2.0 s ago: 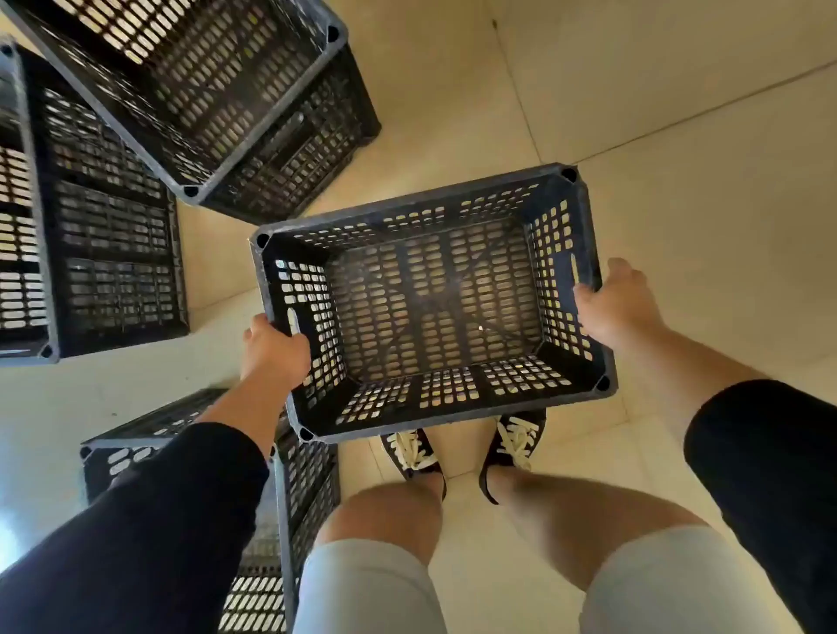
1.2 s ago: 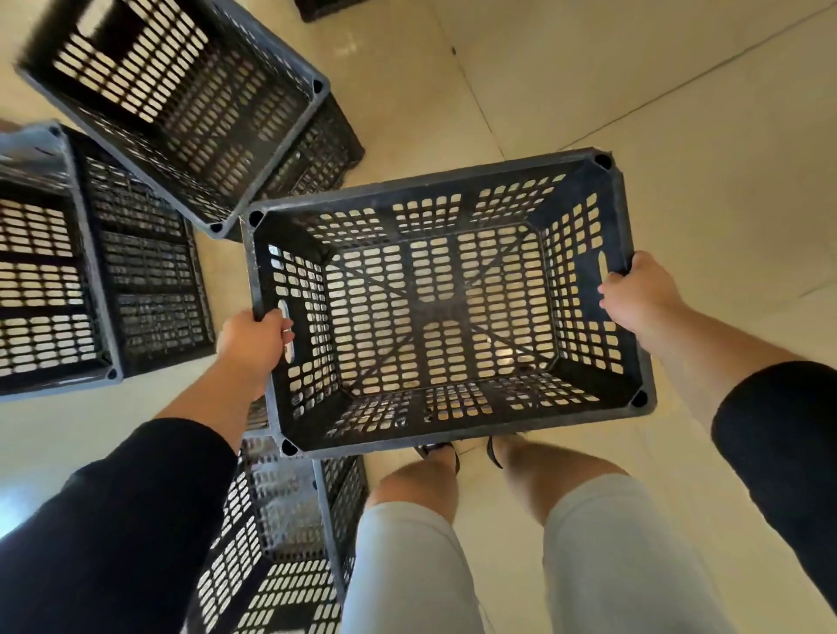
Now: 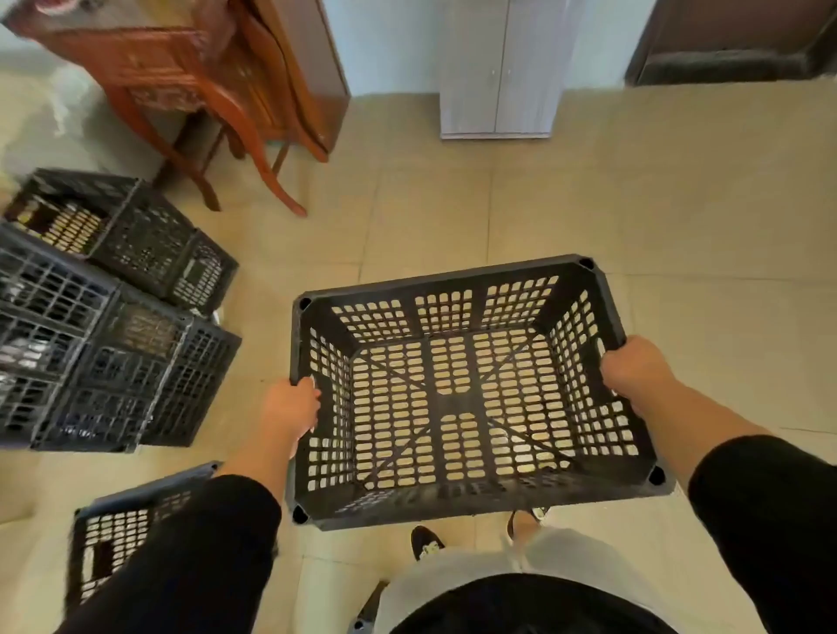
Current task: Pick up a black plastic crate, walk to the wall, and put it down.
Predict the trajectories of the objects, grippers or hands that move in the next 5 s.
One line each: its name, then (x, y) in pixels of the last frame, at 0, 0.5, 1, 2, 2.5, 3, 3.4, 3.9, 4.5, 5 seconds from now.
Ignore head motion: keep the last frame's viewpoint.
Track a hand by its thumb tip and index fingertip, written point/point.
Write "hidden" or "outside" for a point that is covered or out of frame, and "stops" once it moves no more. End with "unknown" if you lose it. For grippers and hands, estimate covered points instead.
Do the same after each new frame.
black plastic crate: (458, 395) (642, 299) (768, 207) outside outside outside outside outside outside outside
left hand: (307, 383)/(314, 393) (502, 231)/(502, 246) (668, 108)/(660, 123) outside outside outside outside outside outside outside
right hand: (605, 356)/(613, 356) (828, 317)/(833, 323) outside outside outside outside outside outside outside outside

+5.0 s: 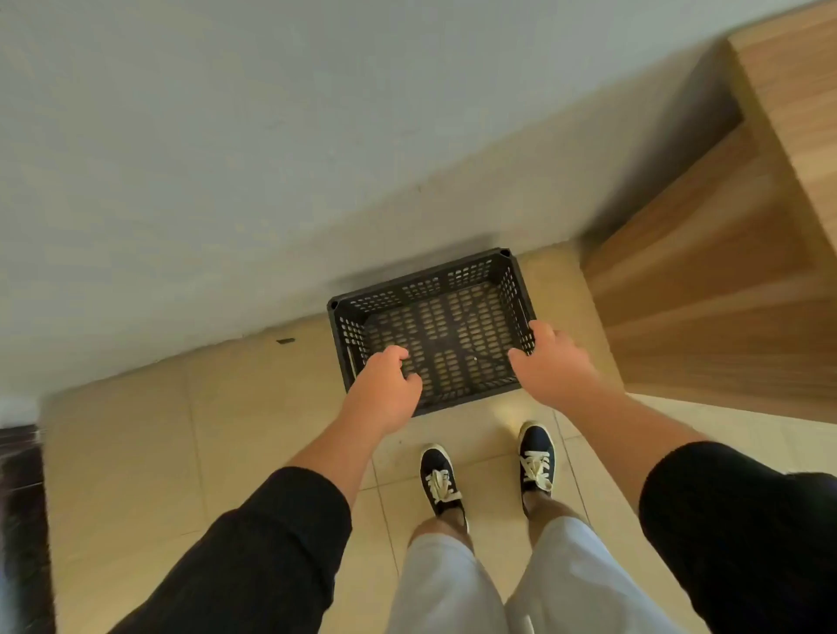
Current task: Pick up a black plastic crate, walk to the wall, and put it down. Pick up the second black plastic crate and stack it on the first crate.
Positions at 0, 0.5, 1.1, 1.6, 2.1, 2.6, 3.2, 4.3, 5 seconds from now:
left hand: (412, 370)/(404, 345) (464, 469)/(463, 403) outside unknown
right hand: (515, 345)/(533, 321) (567, 512)/(616, 462) outside unknown

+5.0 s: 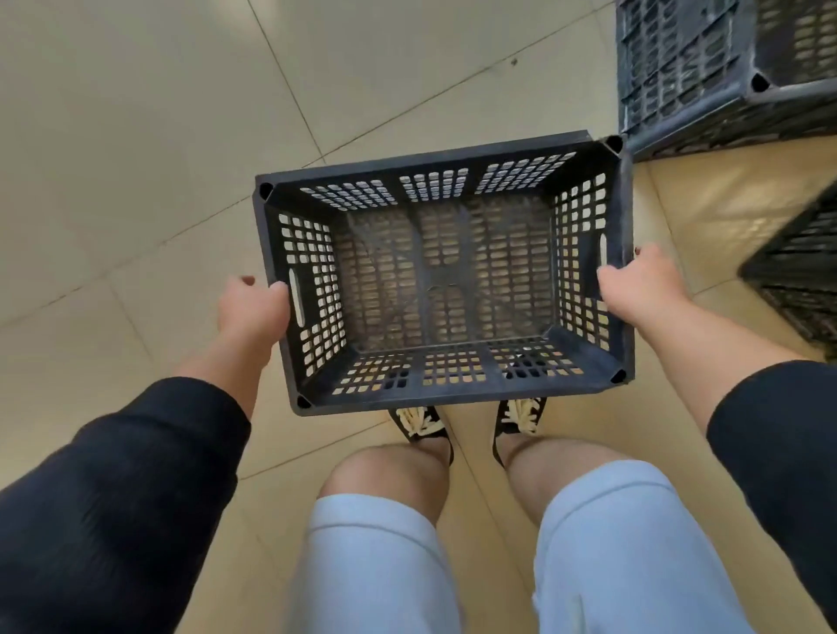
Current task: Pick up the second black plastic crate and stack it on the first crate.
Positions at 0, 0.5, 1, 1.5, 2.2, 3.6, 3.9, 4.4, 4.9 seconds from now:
black plastic crate: (445, 277) (446, 278) (450, 331) (439, 498) outside outside outside outside outside
left hand: (275, 286)/(252, 280) (292, 279)/(295, 284) (157, 327)/(170, 340) outside unknown
right hand: (610, 269)/(636, 261) (610, 249)/(617, 249) (775, 297)/(789, 292) unknown

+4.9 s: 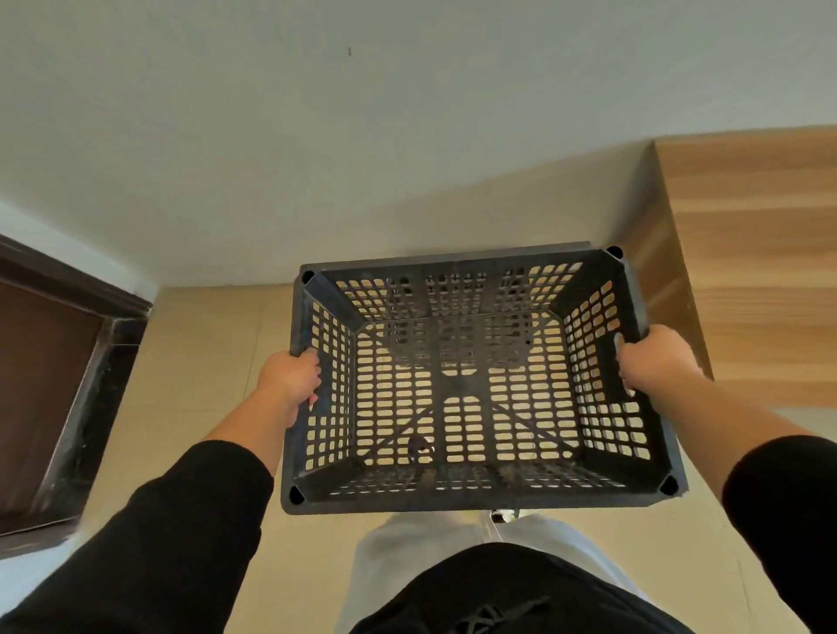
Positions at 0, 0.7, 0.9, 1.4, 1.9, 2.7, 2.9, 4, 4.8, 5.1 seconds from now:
black plastic crate: (468, 382) (451, 271) (455, 265) (457, 267) (455, 269) (456, 280) (454, 269) (458, 263) (457, 252) (457, 252)
left hand: (313, 351)/(318, 360) (339, 252)/(340, 262) (349, 252)/(350, 262) (370, 254)/(371, 264) (371, 256)/(372, 266) (371, 257)/(371, 268) (371, 256)/(370, 265) (375, 251)/(373, 261) (393, 261)/(381, 238) (425, 246)/(424, 227)
right hand: (615, 344)/(625, 345) (565, 244)/(575, 255) (556, 239)/(564, 247) (541, 249)/(551, 255) (538, 256)/(549, 256) unknown

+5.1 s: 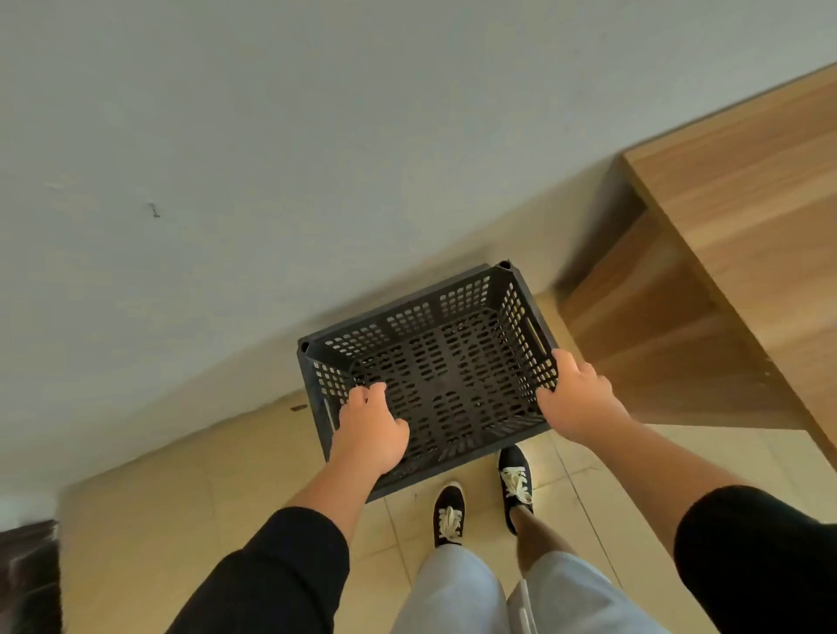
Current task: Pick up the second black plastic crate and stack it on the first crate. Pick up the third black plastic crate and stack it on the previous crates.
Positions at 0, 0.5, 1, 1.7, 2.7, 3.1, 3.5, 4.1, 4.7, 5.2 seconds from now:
left hand: (397, 415)/(381, 379) (515, 505)/(516, 442) outside unknown
right hand: (545, 386)/(555, 348) (642, 563)/(681, 510) outside unknown

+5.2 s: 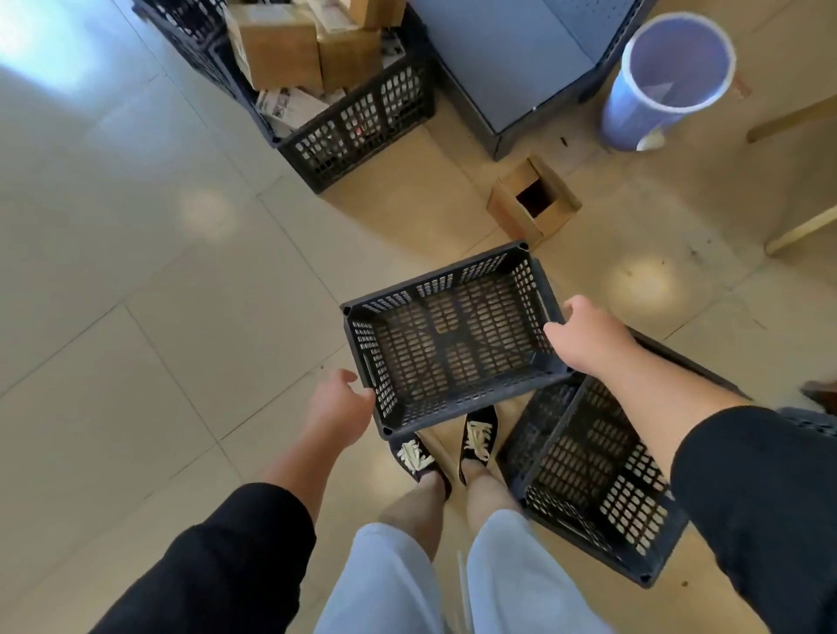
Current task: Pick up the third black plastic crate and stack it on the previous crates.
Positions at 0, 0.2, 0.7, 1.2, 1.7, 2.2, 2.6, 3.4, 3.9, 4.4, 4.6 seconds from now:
black plastic crate: (454, 340) (454, 340) (457, 333) (457, 335) (440, 358) (400, 376) (281, 399) outside outside outside outside
left hand: (366, 384)/(352, 373) (377, 375)/(364, 372) (369, 371)/(353, 371) (367, 362)/(368, 364) (326, 377)/(328, 381) (167, 423)/(190, 436) outside/(18, 620) outside outside outside outside
right hand: (552, 319)/(567, 301) (547, 315)/(563, 301) (540, 311)/(558, 300) (545, 305)/(546, 302) (552, 322)/(554, 324) (574, 291)/(569, 297) (396, 226)/(419, 240) outside outside outside outside

